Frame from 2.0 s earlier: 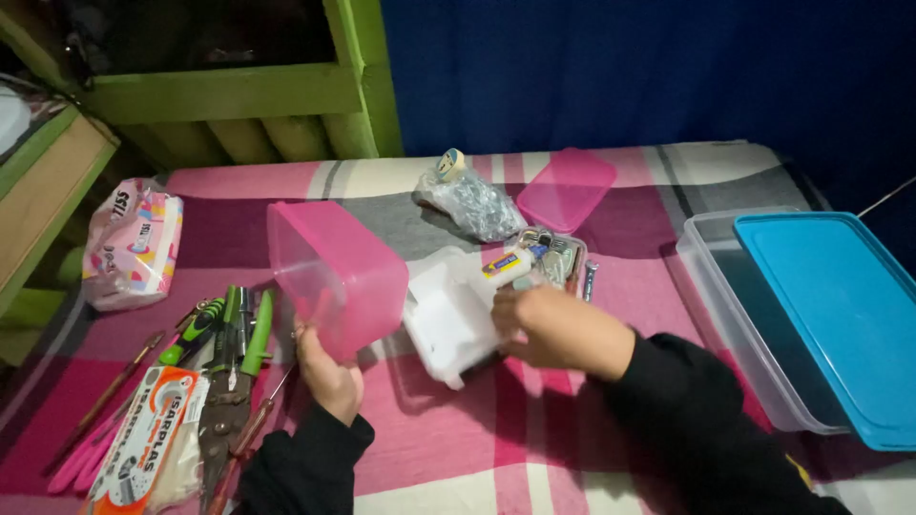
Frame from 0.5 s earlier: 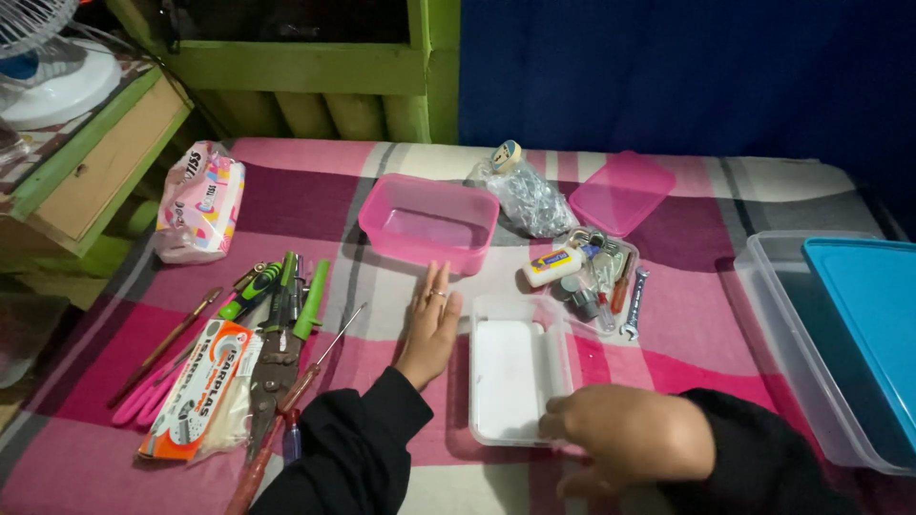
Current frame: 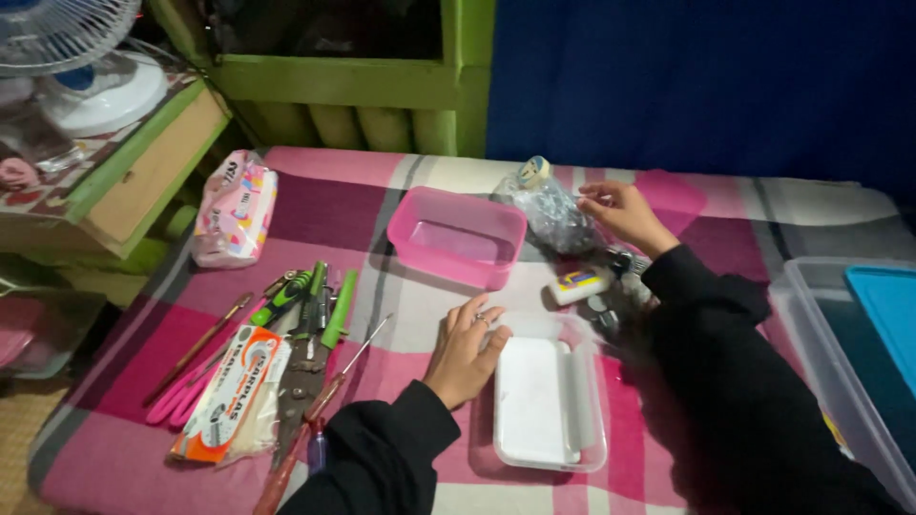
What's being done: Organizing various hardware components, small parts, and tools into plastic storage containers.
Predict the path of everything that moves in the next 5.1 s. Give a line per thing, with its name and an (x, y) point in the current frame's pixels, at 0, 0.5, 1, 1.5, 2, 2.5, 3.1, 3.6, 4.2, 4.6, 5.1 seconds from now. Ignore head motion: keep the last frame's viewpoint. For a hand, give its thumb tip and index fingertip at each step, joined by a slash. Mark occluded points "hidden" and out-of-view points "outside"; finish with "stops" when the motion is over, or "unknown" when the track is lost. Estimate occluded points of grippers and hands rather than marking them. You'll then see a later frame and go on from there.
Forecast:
cream plug adapter: (534, 173) (532, 171) (563, 150) (582, 305) (580, 302) (591, 279) (603, 317) (624, 374) (641, 278) (625, 264) (635, 267)
left hand: (507, 333)/(499, 311) (502, 330)/(495, 314) (507, 332)/(487, 296) (512, 342)/(506, 301) (514, 373)/(520, 316) (525, 372)/(522, 337) stops
right hand: (577, 203)/(577, 193) (524, 170)/(542, 137) (567, 151)/(573, 136) (594, 292)/(587, 286) (589, 276)/(554, 273) (603, 284)/(567, 263) (585, 344)/(594, 288) (603, 376)/(631, 359) (606, 314)/(651, 245) (616, 269)/(604, 229) (656, 257)/(604, 236)

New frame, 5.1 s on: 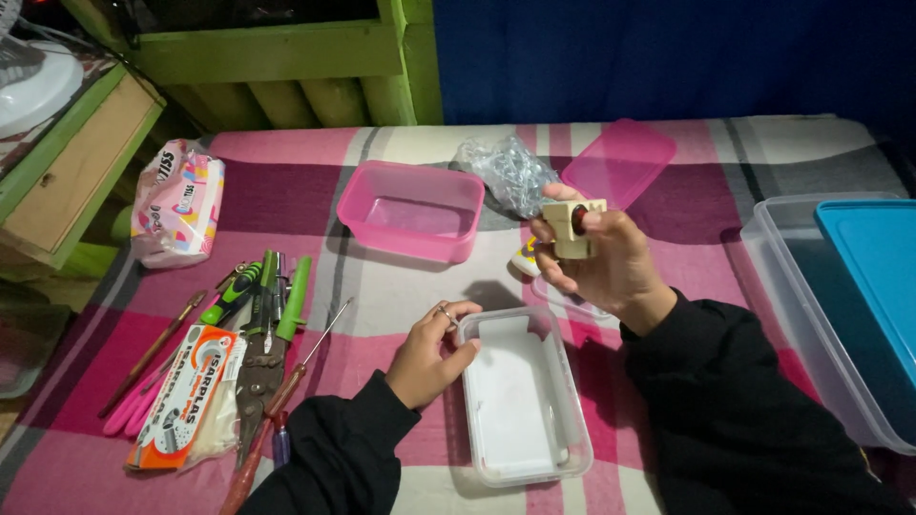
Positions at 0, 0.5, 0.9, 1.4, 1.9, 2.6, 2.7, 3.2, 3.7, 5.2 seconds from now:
cream plug adapter: (574, 227) (526, 247) (492, 280) (495, 287) (499, 294) stops
large clear bag of metal hardware: (507, 175) (507, 175) (507, 175) (507, 175) (507, 175) (495, 164) (504, 163) (551, 123) (583, 106) (543, 349)
left hand: (476, 346)/(476, 311) (476, 344)/(477, 311) (477, 345)/(477, 311) (475, 340)/(477, 313) (472, 331)/(477, 310) (472, 332)/(455, 338) (471, 334)/(465, 329) (471, 333)/(473, 321) (472, 332)/(474, 314) (488, 380)/(493, 353)
right hand: (595, 214)/(544, 196) (548, 225)/(527, 210) (493, 294)/(493, 258) (493, 303)/(507, 262) (560, 141)/(547, 150) (502, 188)/(505, 133) (507, 176)/(513, 129) (564, 118)/(572, 91) (614, 109)/(587, 95) (554, 321)/(533, 293)

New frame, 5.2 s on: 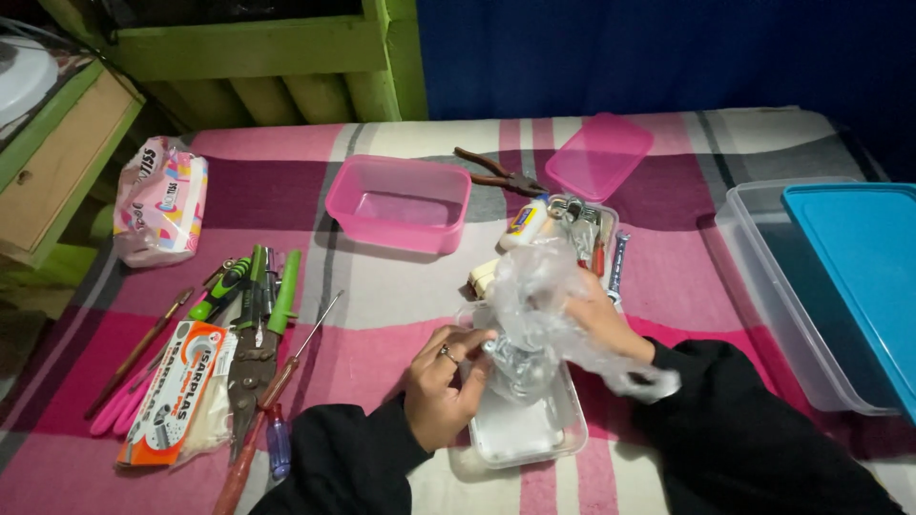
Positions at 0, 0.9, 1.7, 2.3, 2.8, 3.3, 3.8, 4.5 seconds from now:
large clear bag of metal hardware: (537, 326) (521, 355) (515, 394) (508, 386) (521, 375) (524, 364) (524, 385) (526, 378)
left hand: (484, 359)/(489, 332) (503, 401)/(508, 395) (492, 385)/(487, 376) (495, 378)/(496, 348) (497, 391)/(481, 377) (544, 441)/(534, 366) (529, 452)/(499, 396) (532, 430)/(517, 360)
right hand: (545, 301)/(524, 276) (581, 423)/(522, 291) (520, 363)/(510, 344) (505, 486)/(520, 359) (505, 508)/(509, 392) outside/(500, 401) (545, 322)/(542, 277) (491, 190)/(495, 143)

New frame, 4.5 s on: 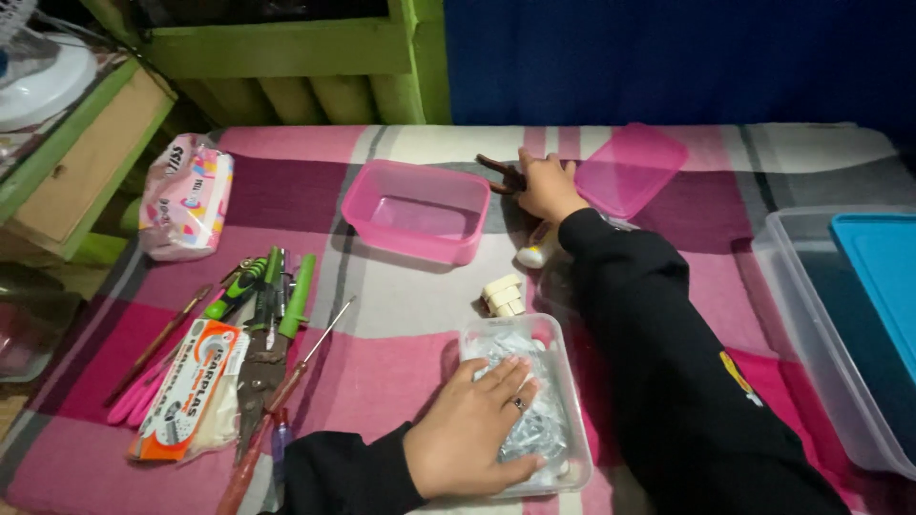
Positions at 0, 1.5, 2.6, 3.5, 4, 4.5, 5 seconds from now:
small clear plastic pouch: hidden (606, 256) (662, 207) (546, 318) (524, 373) (512, 363) (506, 363)
left hand: (535, 462)/(525, 385) (537, 468)/(523, 418) (536, 468)/(525, 422) (519, 459)/(513, 427) (515, 457)/(503, 439) (515, 458)/(508, 436) (515, 459)/(512, 421)
right hand: (513, 201)/(519, 153) (618, 254)/(627, 248) (682, 197)/(690, 205) (553, 351)/(536, 329) (562, 389)/(528, 356) (577, 419)/(534, 369) (536, 432)/(515, 368)

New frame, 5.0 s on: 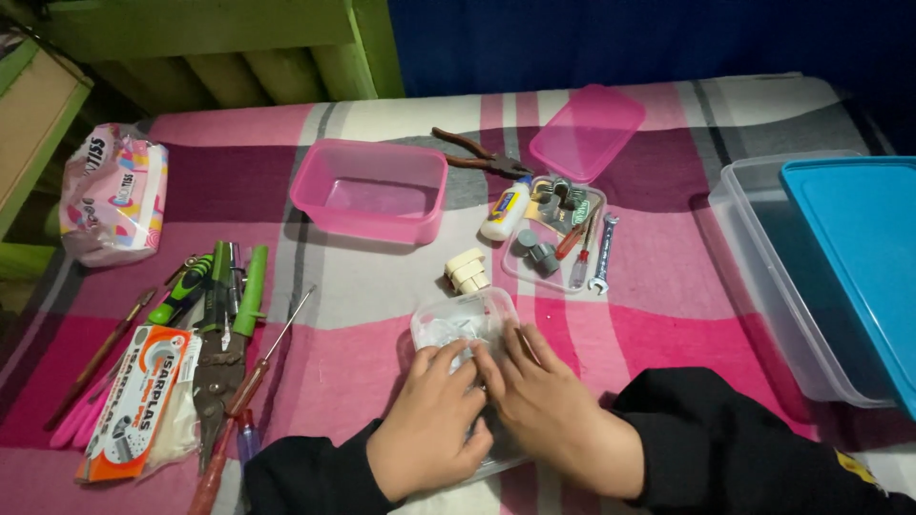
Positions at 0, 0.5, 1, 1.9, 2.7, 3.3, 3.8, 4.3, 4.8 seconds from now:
dark gray pipe fitting: (541, 257) (541, 257) (541, 257) (547, 259) (516, 366) (489, 331) (490, 311) (491, 288) (556, 209)
left hand: (482, 428)/(477, 391) (487, 440)/(509, 384) (487, 443)/(505, 382) (487, 431)/(504, 375) (490, 432)/(476, 392) (489, 431)/(489, 376) (490, 432)/(488, 379) (491, 432)/(497, 372) (489, 430)/(500, 367)
right hand: (503, 399)/(476, 339) (468, 431)/(450, 357) (452, 452)/(438, 367) (538, 265)/(554, 245) (539, 382)/(493, 361) (496, 346)/(475, 314) (491, 340)/(477, 321) (496, 301)/(502, 290) (563, 197)/(572, 181)

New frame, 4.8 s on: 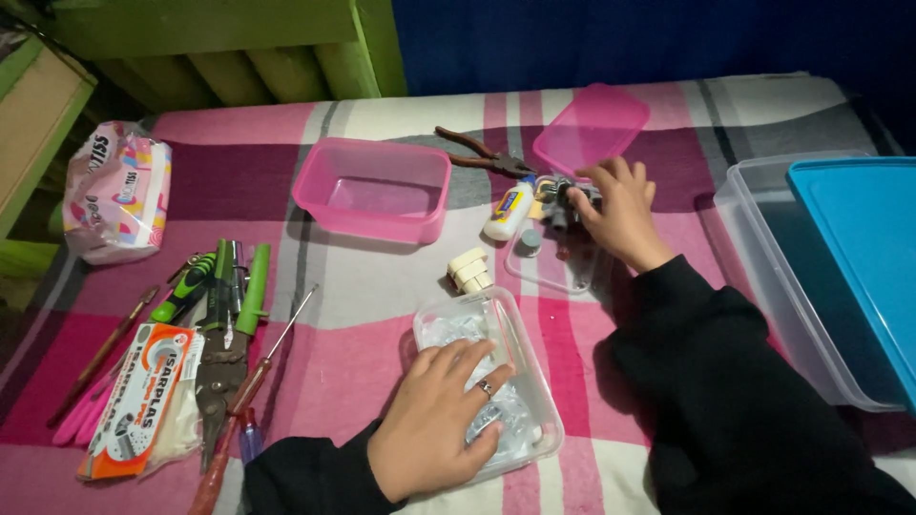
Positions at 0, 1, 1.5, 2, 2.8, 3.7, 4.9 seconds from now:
bunch of metal hose clamps: (555, 189) (574, 176) (505, 323) (494, 348) (491, 350) (496, 340) (496, 340)
left hand: (496, 430)/(507, 367) (496, 432)/(504, 365) (496, 436)/(478, 392) (486, 426)/(485, 388) (486, 410)/(475, 408) (493, 399)/(462, 366) (373, 303)/(406, 289)
right hand: (570, 197)/(580, 181) (590, 187)/(597, 178) (535, 351)/(530, 322) (521, 354)/(504, 321) (499, 355)/(485, 327) (524, 376)/(476, 315) (560, 450)/(544, 383)

